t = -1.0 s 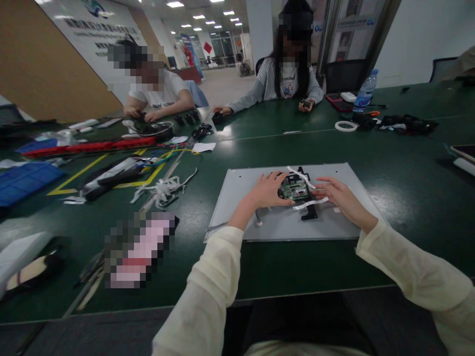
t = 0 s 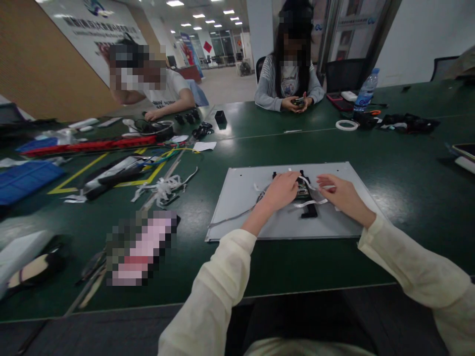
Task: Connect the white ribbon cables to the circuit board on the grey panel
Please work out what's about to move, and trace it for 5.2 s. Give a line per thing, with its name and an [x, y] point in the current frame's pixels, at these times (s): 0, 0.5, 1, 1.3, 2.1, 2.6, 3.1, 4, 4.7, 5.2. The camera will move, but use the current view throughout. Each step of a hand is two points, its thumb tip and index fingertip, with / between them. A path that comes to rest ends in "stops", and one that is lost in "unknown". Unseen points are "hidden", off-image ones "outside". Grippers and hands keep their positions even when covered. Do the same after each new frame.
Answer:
white ribbon strip: [304, 180] [305, 179] [309, 171] [310, 163] [302, 176] [301, 177] [302, 177] [302, 174] stops
right hand: [320, 189]/[316, 179] [317, 188]/[310, 189] [319, 176]/[313, 174] [320, 167]/[316, 166] [317, 184]/[311, 183] [317, 185]/[312, 184] [316, 189]/[309, 190] [317, 181]/[313, 180] [312, 178]/[309, 180] [315, 177]/[311, 177]

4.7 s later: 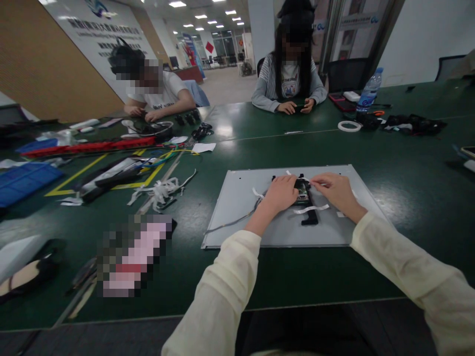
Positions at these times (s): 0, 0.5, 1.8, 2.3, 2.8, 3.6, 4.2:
left hand: [295, 188]/[298, 180] [295, 188]/[296, 173] [295, 187]/[298, 179] [295, 188]/[299, 178] [296, 187]/[299, 178] [290, 186]/[300, 185] [294, 194]/[302, 193]
right hand: [314, 183]/[311, 184] [317, 182]/[312, 182] [314, 194]/[307, 194] [317, 195]/[309, 195] [318, 192]/[311, 193] [316, 205]/[317, 206] [315, 205]/[319, 206]

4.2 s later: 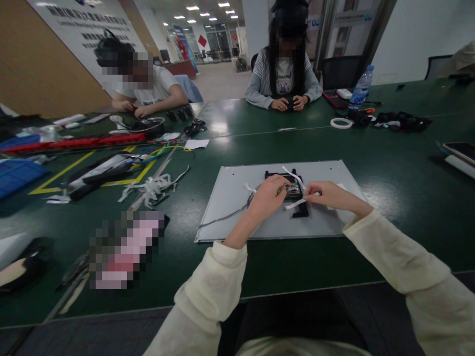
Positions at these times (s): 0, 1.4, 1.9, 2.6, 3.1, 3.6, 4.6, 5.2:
green circuit board in black frame: [289, 189] [280, 185] stops
white ribbon strip: [251, 189] [251, 189] [251, 189] [251, 189] [251, 189] [249, 196] [243, 195] [244, 193]
left hand: [284, 188]/[292, 187] [296, 203]/[295, 210] [296, 203]/[295, 210] [294, 206]/[289, 209] [282, 210]/[280, 209] [246, 180]/[242, 181] stops
right hand: [304, 198]/[308, 200] [309, 204]/[312, 206] [310, 204]/[311, 206] [310, 203]/[310, 198] [318, 203]/[319, 202] [303, 205]/[296, 200] [262, 208]/[256, 204] [261, 203]/[254, 192]

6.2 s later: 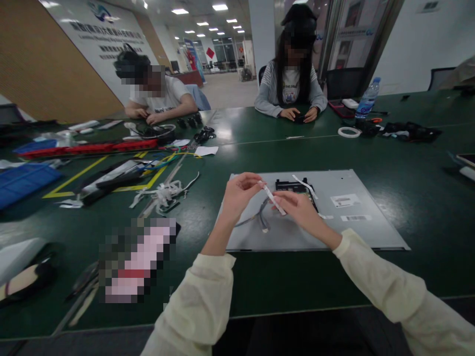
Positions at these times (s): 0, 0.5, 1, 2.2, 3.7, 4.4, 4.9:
white ribbon strip: [273, 199] [270, 193] [274, 188] [264, 189] [259, 198] [263, 195] [263, 193]
grey wire bundle: [249, 219] [249, 219] [249, 219] [249, 219] [215, 229] [221, 231] [220, 229]
left hand: [266, 185]/[262, 181] [266, 185]/[262, 181] [274, 189]/[275, 185] [265, 183]/[264, 191] [256, 214]/[264, 202] stops
right hand: [276, 200]/[270, 197] [273, 203]/[270, 206] [276, 200]/[272, 203] [282, 208]/[270, 204] [267, 210]/[260, 206] [267, 209]/[264, 207] [268, 208]/[265, 208]

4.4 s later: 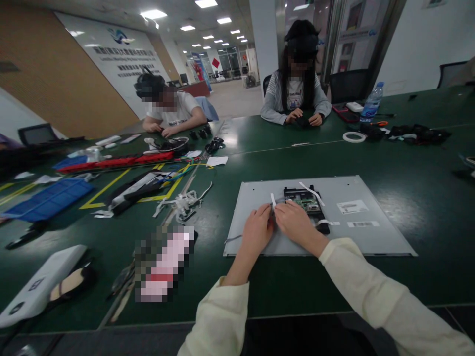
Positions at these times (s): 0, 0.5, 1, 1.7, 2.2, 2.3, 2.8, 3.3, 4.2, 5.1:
grey wire bundle: [237, 237] [237, 235] [236, 222] [237, 214] [239, 215] stops
left hand: [269, 219]/[275, 208] [267, 219]/[274, 208] [269, 210]/[273, 205] [268, 208]/[273, 203] [270, 210]/[278, 201] [270, 210]/[277, 200] [274, 213]/[276, 198] [275, 215]/[279, 202] [276, 205]/[276, 197] [275, 207]/[276, 198]
right hand: [277, 216]/[274, 214] [278, 215]/[275, 214] [278, 216]/[275, 216] [277, 218]/[272, 216] [277, 220]/[272, 216] [274, 224]/[272, 216] [271, 257]/[275, 223] [273, 262]/[275, 227] [277, 256]/[274, 230] [277, 254]/[273, 233]

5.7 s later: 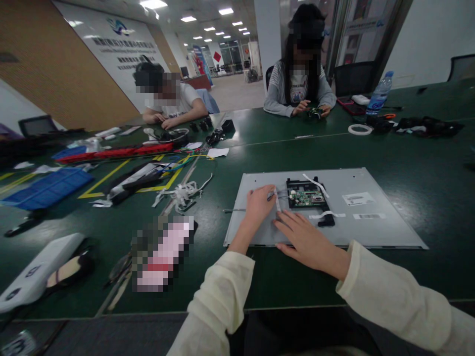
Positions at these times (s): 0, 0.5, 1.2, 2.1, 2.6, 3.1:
grey flat panel: [313, 209] [313, 209] [337, 196] [405, 193] [414, 193] [422, 193]
green circuit board in black frame: [307, 196] [307, 196] [324, 179] [394, 178] [407, 178] [421, 179]
white ribbon strip: [316, 184] [316, 184] [339, 171] [417, 176] [432, 177] [447, 177]
white ribbon strip: [328, 213] [328, 213] [337, 195] [396, 200] [409, 201] [422, 203]
white ribbon strip: [278, 202] [277, 199] [298, 173] [367, 163] [377, 163] [388, 163]
grey wire bundle: [239, 210] [239, 210] [277, 175] [346, 158] [357, 157] [368, 156]
left hand: [274, 195]/[277, 188] [265, 189]/[269, 181] [263, 192]/[270, 186] [267, 194]/[274, 191] [270, 195]/[276, 193] [271, 197]/[277, 196]
right hand: [278, 245]/[273, 223] [283, 251]/[271, 229] [289, 202]/[286, 187] [339, 175]/[343, 168] unknown

